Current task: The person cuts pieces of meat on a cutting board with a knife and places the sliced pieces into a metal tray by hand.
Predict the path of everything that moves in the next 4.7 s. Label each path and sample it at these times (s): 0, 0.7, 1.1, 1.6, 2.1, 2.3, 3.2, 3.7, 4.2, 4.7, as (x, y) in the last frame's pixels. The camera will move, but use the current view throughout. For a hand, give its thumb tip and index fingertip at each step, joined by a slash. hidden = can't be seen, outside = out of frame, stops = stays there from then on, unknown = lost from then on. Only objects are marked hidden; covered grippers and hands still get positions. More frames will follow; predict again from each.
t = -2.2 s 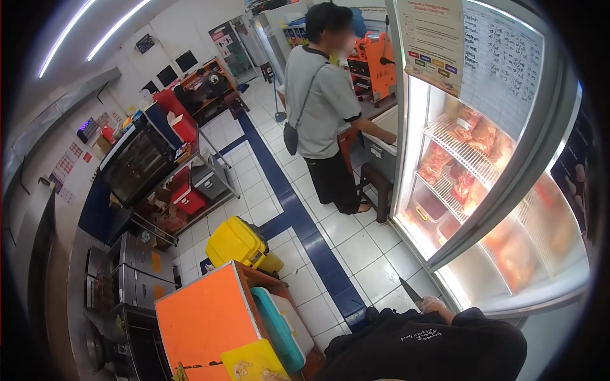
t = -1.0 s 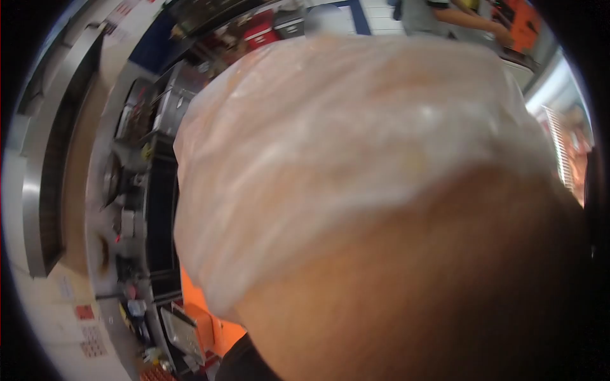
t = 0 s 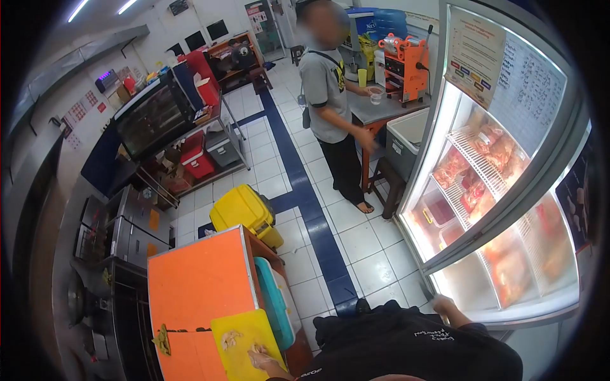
kitchen knife: (429, 296) (429, 309) (427, 307) (425, 307) (414, 290) (387, 287) (261, 349) (262, 352) (273, 348) (268, 346)
pale piece of meat: (258, 351) (258, 349) (259, 349) (255, 352) (235, 354) (229, 352) (246, 352) (242, 351) (244, 351) (245, 355)
left hand: (245, 349)/(251, 344) (247, 347)/(254, 345) (250, 348)/(254, 346) (245, 352)/(247, 346) (225, 356)/(228, 352) (217, 358)/(222, 352) (244, 359)/(240, 358) stops
right hand: (433, 307)/(435, 308) (425, 320)/(429, 322) (423, 319)/(431, 322) (426, 321)/(430, 323) (414, 300)/(420, 304) (389, 295)/(396, 299) (271, 351)/(278, 346) (273, 353)/(276, 349) (281, 351)/(285, 347) (282, 349)/(278, 345)

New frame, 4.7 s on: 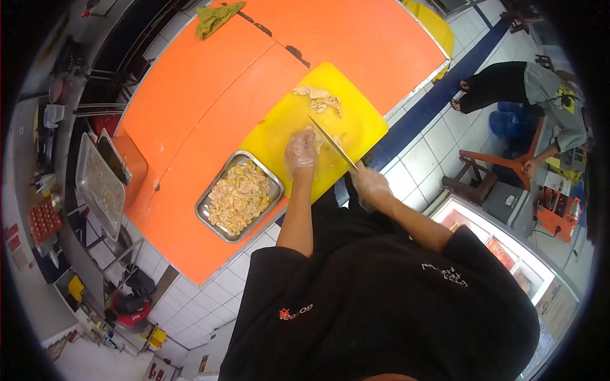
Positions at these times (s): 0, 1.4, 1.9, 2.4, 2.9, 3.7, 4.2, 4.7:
kitchen knife: (343, 155) (350, 154) (319, 127) (347, 160) (361, 156) (360, 168) (364, 149) (351, 157)
pale piece of meat: (317, 136) (319, 141) (325, 134) (331, 145) (332, 141) (332, 148) (335, 142) (332, 137)
left hand: (311, 137)/(308, 133) (307, 150)/(301, 146) (320, 140)/(318, 136) (321, 140)/(317, 138) (328, 150)/(324, 143) (335, 160)/(324, 141) (336, 153)/(324, 136) (334, 152)/(323, 136)
right hand: (355, 176)/(351, 166) (359, 170)/(365, 172) (331, 142)/(335, 142) (358, 178)/(364, 180) (370, 175)/(374, 177) (369, 187)/(374, 192) (375, 171)/(378, 172) (362, 174)/(369, 175)

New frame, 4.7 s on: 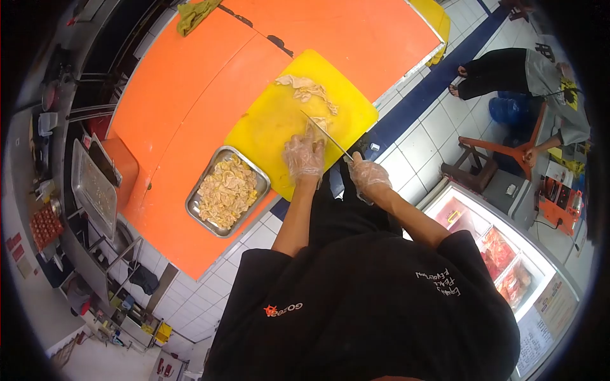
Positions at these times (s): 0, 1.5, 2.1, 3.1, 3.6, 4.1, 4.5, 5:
kitchen knife: (339, 147) (339, 148) (340, 148) (338, 141) (345, 150) (343, 150) (330, 146) (283, 119)
pale piece of meat: (318, 127) (318, 128) (318, 130) (312, 136) (309, 137) (307, 139) (302, 141) (293, 143)
left hand: (321, 143)/(309, 126) (316, 141)/(307, 124) (317, 142)/(307, 125) (311, 146)/(302, 128) (310, 129)/(310, 133) (311, 140)/(299, 146) (291, 141)/(283, 135) (300, 147)/(298, 149)
right hand: (351, 164)/(358, 166) (348, 164)/(353, 162) (347, 164)/(353, 160) (346, 157)/(352, 153) (352, 166)/(358, 164) (351, 170)/(354, 165) (345, 168)/(345, 160) (298, 136)/(304, 131)

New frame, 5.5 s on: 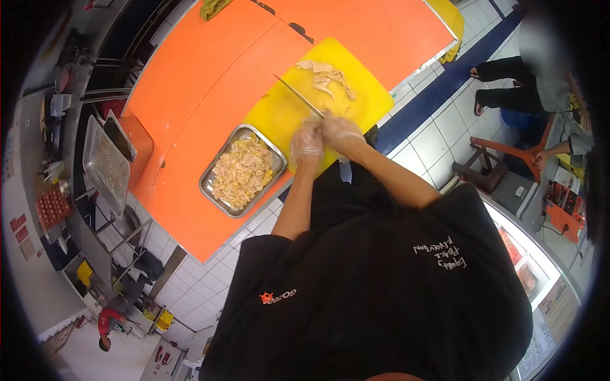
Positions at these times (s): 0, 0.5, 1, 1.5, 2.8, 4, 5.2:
kitchen knife: (313, 108) (343, 136) (354, 130) (349, 134) (314, 112) (370, 135) (357, 136)
left hand: (321, 127)/(321, 126) (318, 123)/(312, 123) (317, 122)/(308, 124) (311, 131)/(306, 135) (321, 131)/(316, 130) (270, 142)/(269, 138) (271, 139)/(260, 127)
right hand: (330, 128)/(334, 123) (355, 152)/(359, 149) (362, 148)/(363, 143) (357, 152)/(363, 149) (333, 133)/(335, 127) (376, 153)/(381, 151) (366, 153)/(369, 153)

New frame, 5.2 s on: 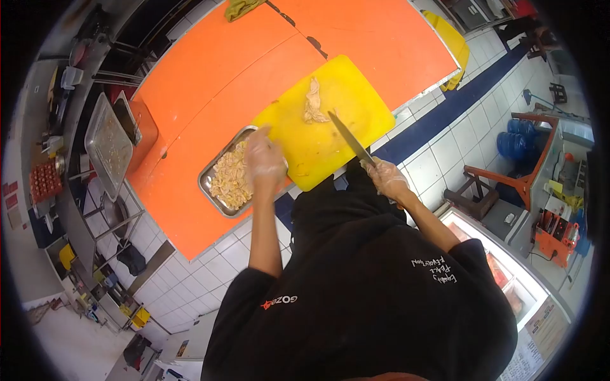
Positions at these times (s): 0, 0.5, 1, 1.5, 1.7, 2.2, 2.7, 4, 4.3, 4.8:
kitchen knife: (358, 150) (375, 149) (386, 146) (380, 147) (356, 152) (351, 149) (321, 114) (346, 141) stops
ragged strip of meat: (314, 102) (340, 89) (381, 90) (349, 121) (352, 124) (344, 116) (340, 107) (356, 128) (352, 126) (348, 127)
left hand: (277, 141)/(269, 128) (337, 91)/(333, 89) (355, 78)/(358, 93) (324, 132)/(317, 141) (326, 131)/(316, 139) (326, 131)/(322, 128) (325, 130)/(324, 129) (329, 133)/(325, 131) (329, 131)/(322, 126) (329, 132)/(324, 123)
right hand: (365, 166)/(368, 166) (380, 167)/(379, 168) (390, 160)/(390, 168) (387, 165)/(388, 170) (370, 168)/(375, 169) (364, 168)/(369, 168) (340, 134)/(340, 128) (355, 161)/(358, 159) (356, 165)/(359, 160) (352, 168)/(357, 162)

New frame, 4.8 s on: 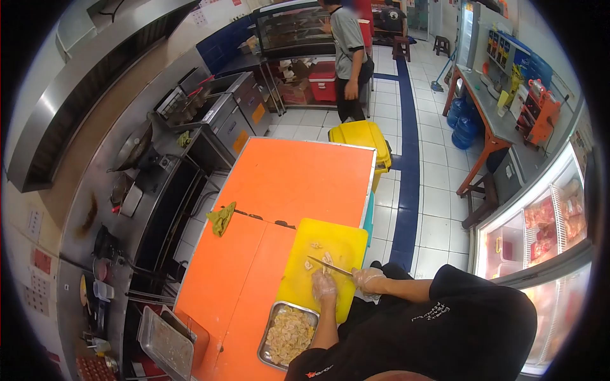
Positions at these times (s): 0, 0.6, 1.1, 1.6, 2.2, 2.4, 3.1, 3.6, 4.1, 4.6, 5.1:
kitchen knife: (340, 271) (341, 270) (341, 271) (344, 271) (343, 261) (348, 259) (348, 283) (356, 250) (350, 278) (341, 272) (318, 271)
ragged strip of meat: (325, 261) (326, 260) (325, 260) (322, 263) (317, 265) (304, 262) (302, 257) (317, 250) (325, 271) stops
left hand: (327, 273)/(321, 270) (324, 270)/(322, 270) (322, 268)/(320, 272) (318, 268)/(316, 268) (311, 261)/(312, 265) (302, 257)/(302, 265) (298, 255)/(298, 256) (314, 257)/(311, 255) (325, 289)/(319, 285) (328, 279)/(322, 275) (326, 278)/(320, 278)
right hand: (358, 283)/(360, 277) (357, 281)/(359, 276) (354, 279)/(358, 276) (354, 279)/(361, 276) (354, 268)/(357, 265) (359, 267)/(363, 263) (365, 286)/(357, 281) (368, 262)/(370, 258) (367, 282)/(370, 281) (360, 279)/(362, 276) (335, 273)/(336, 271)

